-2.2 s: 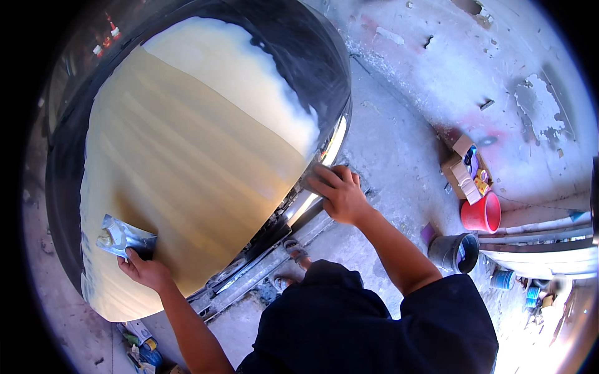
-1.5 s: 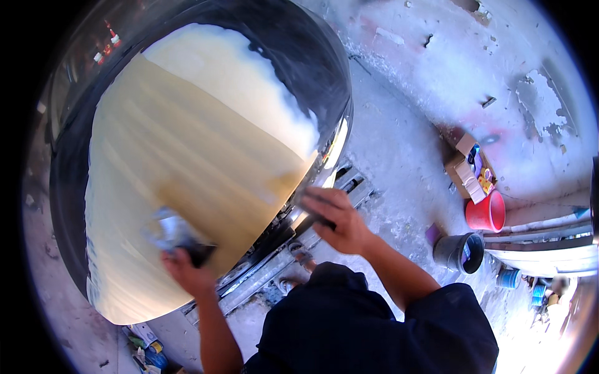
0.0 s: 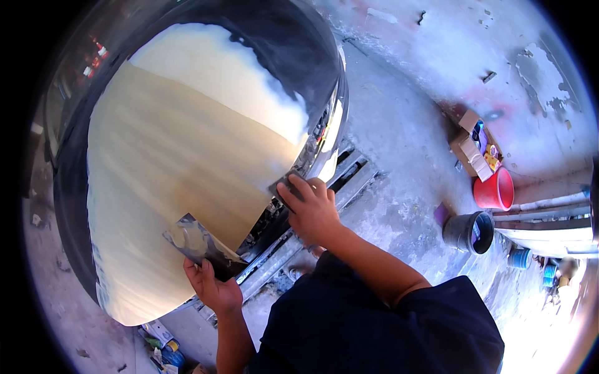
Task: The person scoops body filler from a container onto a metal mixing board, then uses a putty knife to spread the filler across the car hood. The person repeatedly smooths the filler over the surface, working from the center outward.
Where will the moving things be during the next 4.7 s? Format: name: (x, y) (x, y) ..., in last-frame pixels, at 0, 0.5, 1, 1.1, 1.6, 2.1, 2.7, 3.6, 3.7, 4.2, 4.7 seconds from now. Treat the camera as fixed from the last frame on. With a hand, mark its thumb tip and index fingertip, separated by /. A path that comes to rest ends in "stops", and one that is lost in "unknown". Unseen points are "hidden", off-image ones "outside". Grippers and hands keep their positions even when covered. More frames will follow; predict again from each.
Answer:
filler-smeared metal mixing board: (204, 246) (205, 251) (208, 256) (216, 253) (219, 241) (218, 248) (217, 254) (225, 285) (224, 285) (221, 286) (225, 282)
dark flat putty knife: (287, 189) (295, 181) (293, 204) (292, 216) (320, 170) (295, 189) (285, 226) (223, 243) (222, 243) (217, 242) (221, 241)
left hand: (204, 264)/(193, 247) (207, 267)/(196, 252) (209, 272)/(196, 257) (217, 269)/(206, 255) (215, 257)/(206, 236) (219, 263)/(211, 244) (216, 269)/(209, 251) (221, 299)/(219, 271) (220, 299)/(218, 271) (217, 300)/(213, 271) (220, 296)/(217, 268)
right hand: (299, 210)/(283, 184) (308, 199)/(293, 176) (302, 218)/(289, 192) (296, 239)/(280, 210) (315, 187)/(321, 159) (298, 208)/(297, 183) (283, 246)/(279, 218) (274, 184)/(273, 200) (264, 201)/(270, 211) (301, 143)/(306, 151) (301, 149)/(297, 166)

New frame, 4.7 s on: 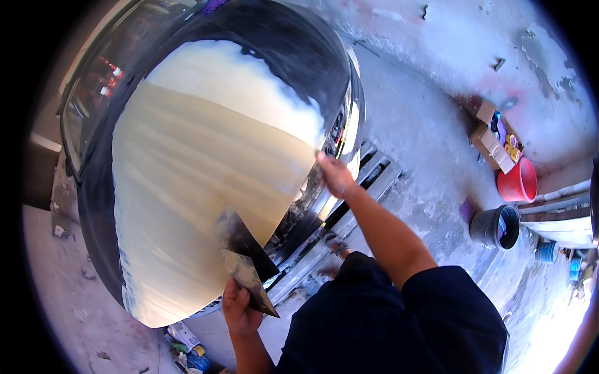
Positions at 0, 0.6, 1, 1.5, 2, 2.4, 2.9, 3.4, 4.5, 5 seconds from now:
filler-smeared metal mixing board: (249, 281) (263, 290) (218, 277) (205, 205) (242, 210) (235, 250) (201, 244) (173, 232) (186, 244) (200, 250)
dark flat putty knife: (245, 242) (249, 247) (261, 215) (273, 195) (242, 158) (230, 203) (199, 216) (195, 54) (150, 71) (150, 72)
left hand: (244, 294)/(241, 268) (254, 306)/(261, 277) (222, 293)/(210, 273) (225, 233)/(200, 206) (239, 229)/(225, 210) (228, 266)/(219, 243) (210, 258)/(192, 235) (177, 245)/(168, 239) (184, 246)/(189, 241) (201, 259)/(189, 260)
right hand: (320, 153)/(318, 169) (276, 242)/(265, 241) (273, 203)/(261, 184) (286, 190)/(269, 172) (270, 145)/(241, 130) (263, 200)/(230, 217) (238, 226)/(201, 229) (209, 56)/(194, 52) (150, 71)/(154, 66) (149, 75)/(152, 70)

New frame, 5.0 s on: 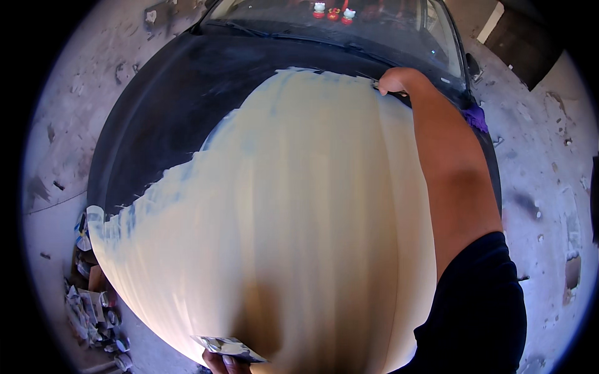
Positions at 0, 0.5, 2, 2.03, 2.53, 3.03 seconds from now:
filler-smeared metal mixing board: (229, 349) (231, 344) (232, 320) stops
dark flat putty knife: (387, 89) (392, 110) (400, 288) (400, 292) (392, 344) (385, 371)
left hand: (225, 360)/(208, 340) (225, 356)/(213, 335) (222, 336)/(217, 317) (223, 336)/(217, 317) (221, 334)/(216, 315) (219, 331)/(214, 313)
right hand: (385, 92)/(389, 89) (389, 116)/(388, 109) (413, 308)/(399, 286) (413, 312)/(399, 289) (401, 362)/(395, 338) outside/(384, 368)

